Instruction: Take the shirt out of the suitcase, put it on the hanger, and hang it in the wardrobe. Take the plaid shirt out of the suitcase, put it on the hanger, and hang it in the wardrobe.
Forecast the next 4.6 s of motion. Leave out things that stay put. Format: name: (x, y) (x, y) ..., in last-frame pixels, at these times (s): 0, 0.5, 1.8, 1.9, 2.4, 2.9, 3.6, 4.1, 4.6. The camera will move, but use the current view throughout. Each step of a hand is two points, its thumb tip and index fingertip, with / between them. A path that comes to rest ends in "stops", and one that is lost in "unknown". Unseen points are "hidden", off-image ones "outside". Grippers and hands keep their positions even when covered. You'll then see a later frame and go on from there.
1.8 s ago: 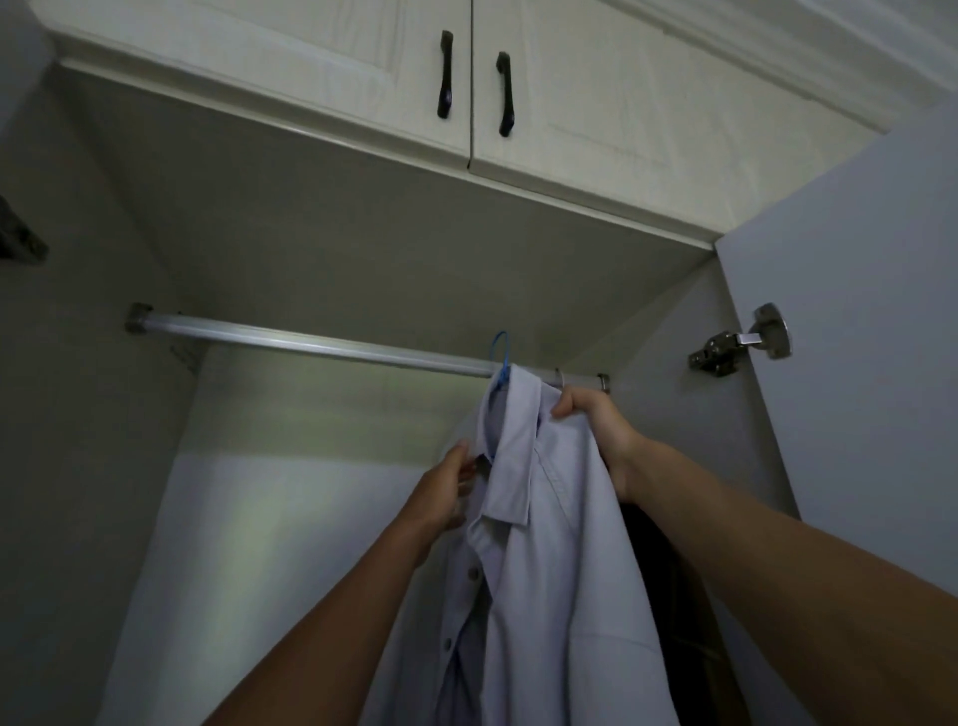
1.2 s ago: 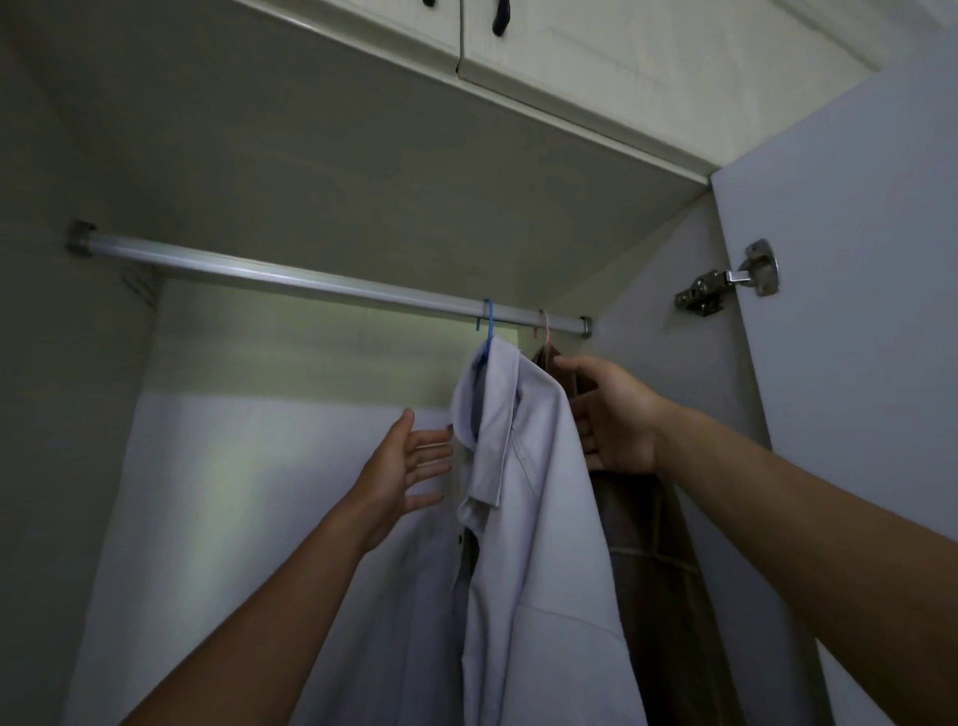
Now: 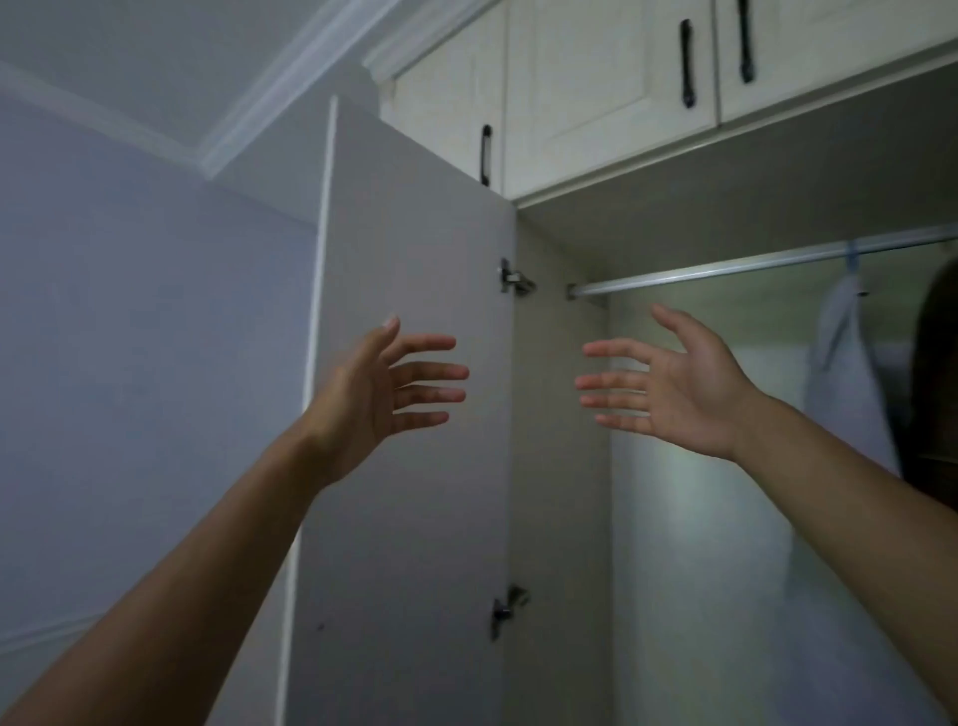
left hand: (392, 323)/(442, 348) outside/(9, 376) outside outside outside outside outside outside outside
right hand: (651, 308)/(594, 354) (259, 321)/(211, 365) outside outside outside outside outside outside outside

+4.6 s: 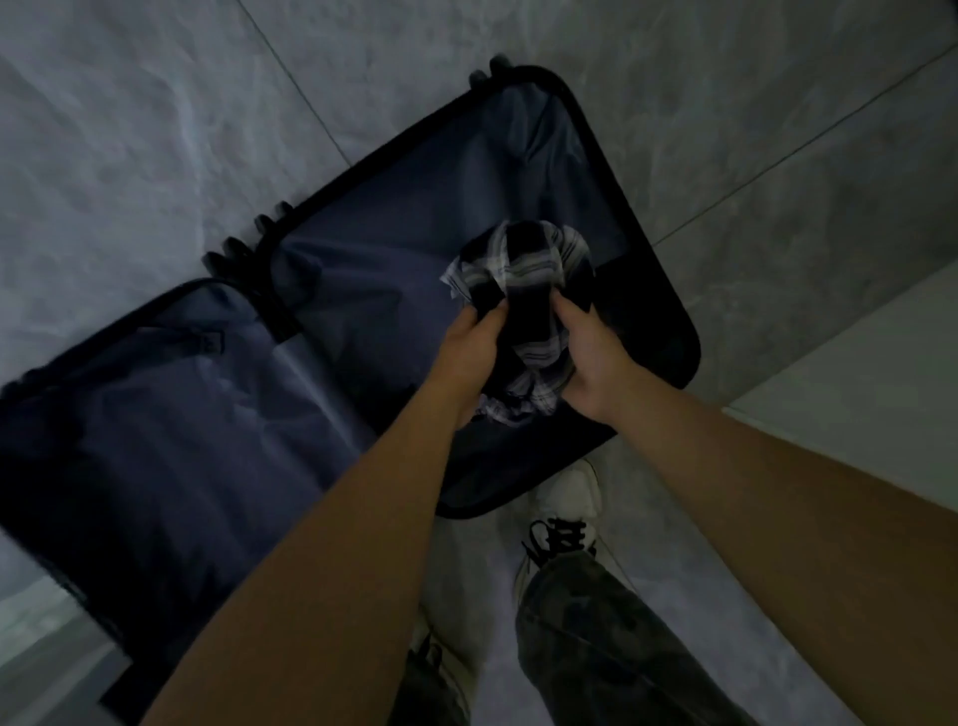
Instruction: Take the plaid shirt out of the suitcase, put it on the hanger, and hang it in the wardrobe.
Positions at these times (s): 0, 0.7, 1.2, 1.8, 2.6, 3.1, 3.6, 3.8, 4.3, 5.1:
black and white plaid shirt: (524, 314) (297, 531) hidden hidden hidden hidden hidden hidden hidden hidden
left hand: (510, 301)/(508, 298) (72, 647)/(112, 596) unknown
right hand: (541, 290)/(534, 290) (246, 566)/(293, 480) unknown

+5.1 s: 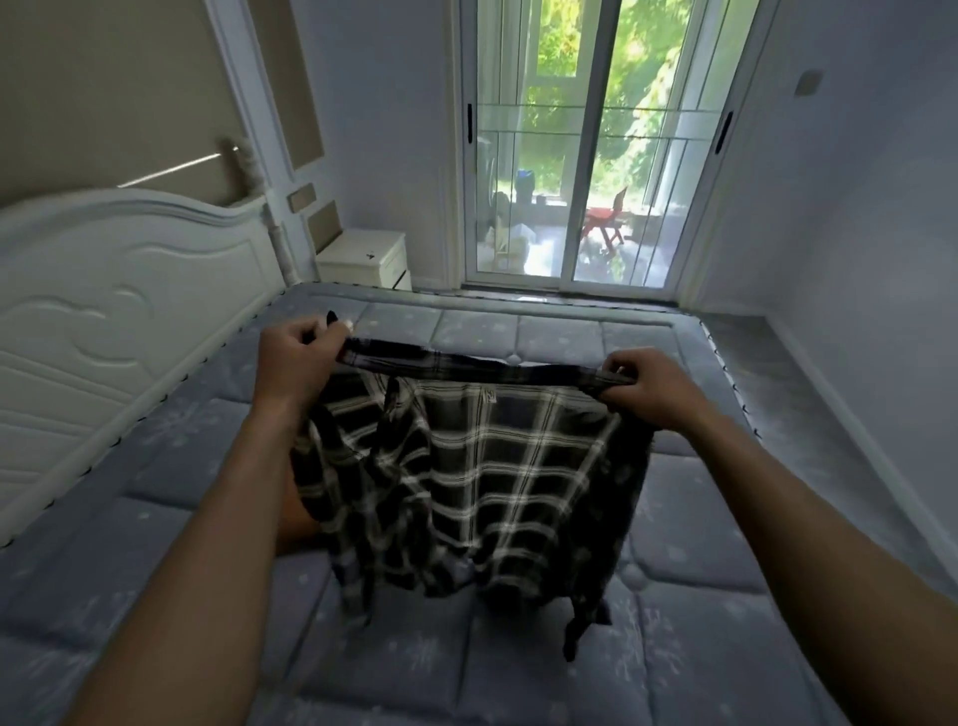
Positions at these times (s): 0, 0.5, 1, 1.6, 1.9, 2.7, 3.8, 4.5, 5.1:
black and white plaid shirt: (472, 472) (477, 505) (486, 547) (484, 596) (474, 604) (468, 599) (479, 571) (484, 484) (467, 461)
blue hanger: (550, 500) (550, 500) (550, 500) (550, 500) (550, 500) (520, 486) (532, 533) (548, 451) (498, 388)
left hand: (346, 322)/(323, 350) (328, 430)/(317, 416) (391, 492)/(383, 495) (423, 540)/(416, 543) (429, 559)/(421, 554) (431, 559)/(424, 557) (476, 481)/(469, 475) (550, 406)/(519, 377) (489, 333)/(454, 315)
right hand: (609, 396)/(607, 392) (633, 406)/(609, 421) (585, 483)/(593, 490) (570, 540)/(574, 547) (515, 524)/(531, 534) (491, 524)/(527, 526) (576, 580)/(550, 590) (565, 457)/(513, 507) (507, 460)/(517, 458)

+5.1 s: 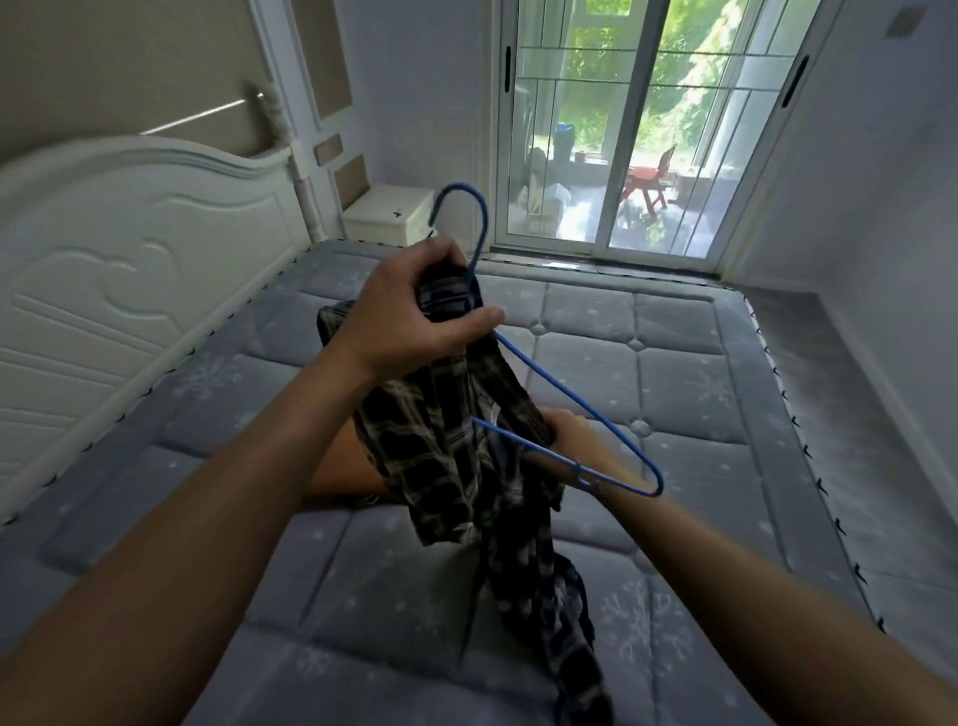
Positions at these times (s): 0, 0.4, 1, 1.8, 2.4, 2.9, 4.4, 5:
black and white plaid shirt: (472, 449) (453, 464) (468, 463) (497, 433) (549, 469) (344, 523) hidden hidden
blue hanger: (509, 374) (436, 360) (454, 347) (455, 258) (490, 312) (117, 410) hidden hidden
left hand: (501, 312)/(461, 290) (423, 313)/(378, 309) (455, 313)/(414, 330) (491, 268)/(458, 282) (455, 374)/(450, 383) (55, 468)/(54, 510) unknown
right hand: (518, 446)/(529, 445) (582, 372)/(581, 387) (561, 319)/(556, 339) (595, 320)/(602, 300) (587, 343)/(639, 371) (369, 366)/(446, 378) unknown

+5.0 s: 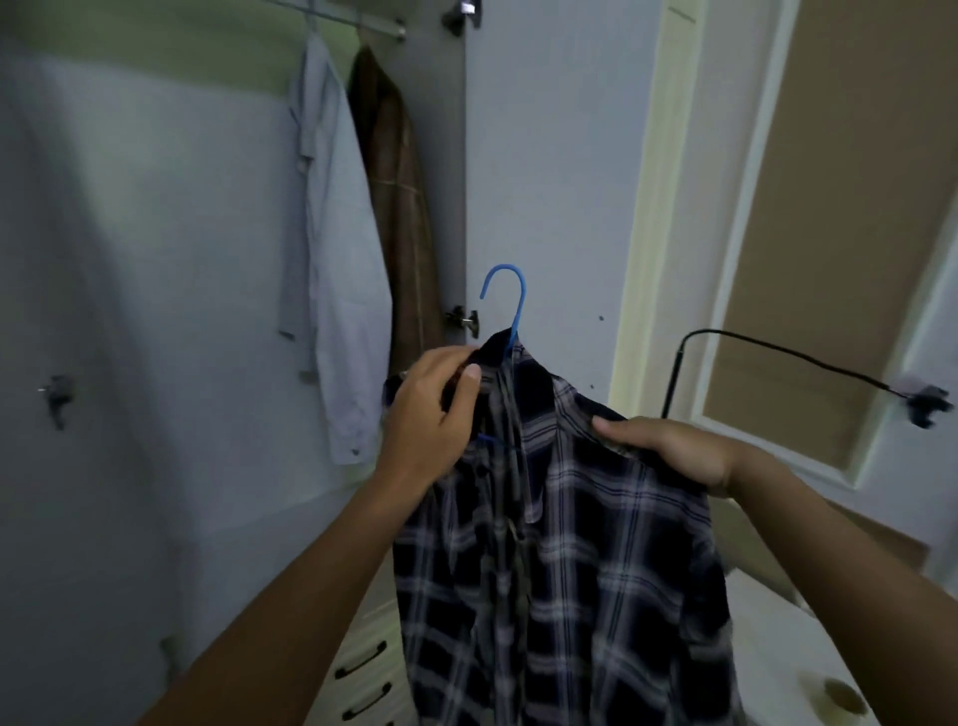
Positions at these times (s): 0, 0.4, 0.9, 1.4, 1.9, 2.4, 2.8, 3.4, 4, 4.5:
black and white plaid shirt: (561, 546) (438, 431) (355, 344) (316, 246) (288, 144) (275, 142) (276, 164) (295, 246) stops
blue hanger: (510, 341) (410, 273) (330, 201) (271, 89) outside outside (250, 17) stops
left hand: (469, 367)/(477, 349) (317, 302)/(327, 301) (273, 263)/(269, 257) (265, 193)/(268, 185) (237, 91)/(253, 92) (253, 95)/(257, 98) (225, 116)/(235, 122) (216, 107)/(240, 119) (311, 160)/(336, 172) (495, 210)/(514, 222)
right hand: (596, 420)/(573, 455) (483, 316)/(471, 347) (378, 245)/(371, 272) (316, 149)/(307, 172) (286, 57)/(278, 77) (264, 47)/(260, 68) (268, 64)/(268, 88) (332, 45)/(326, 83) (468, 64)/(440, 101) (680, 56)/(630, 104)

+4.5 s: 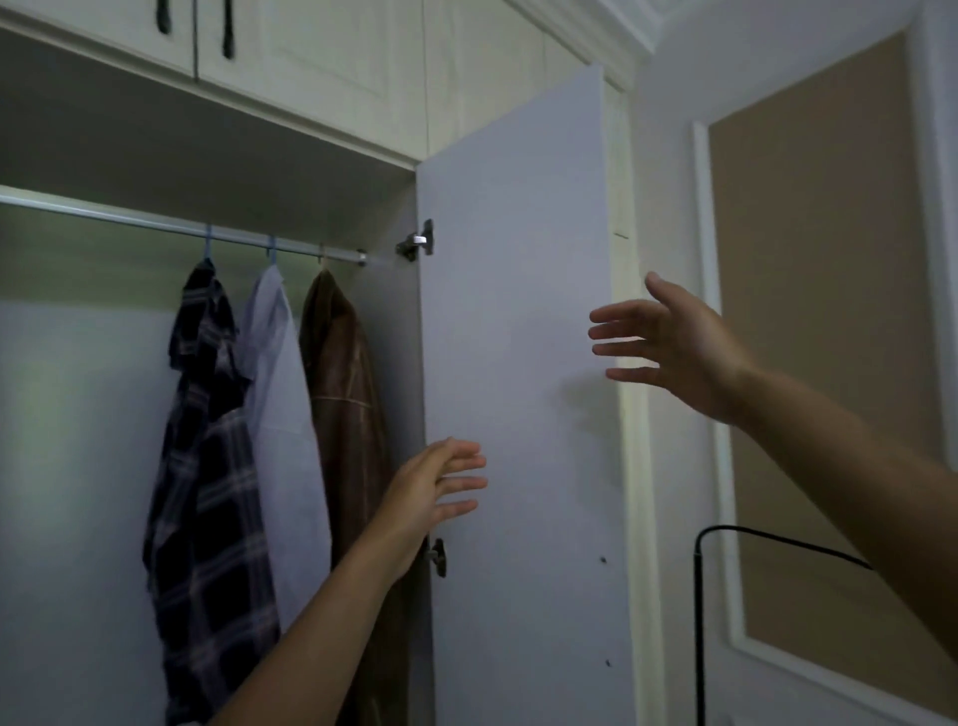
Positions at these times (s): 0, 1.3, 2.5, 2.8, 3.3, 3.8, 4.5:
white wardrobe door: (524, 419) (447, 530) (328, 492) (343, 479) (241, 504) stops
left hand: (450, 443)/(476, 453) (379, 687)/(435, 677) (145, 641)/(207, 639) (154, 633)/(209, 632) outside/(63, 716) unknown
right hand: (644, 280)/(596, 324) (519, 470)/(465, 479) (250, 548)/(251, 491) (259, 558)/(253, 495) (217, 565)/(193, 503) outside unknown

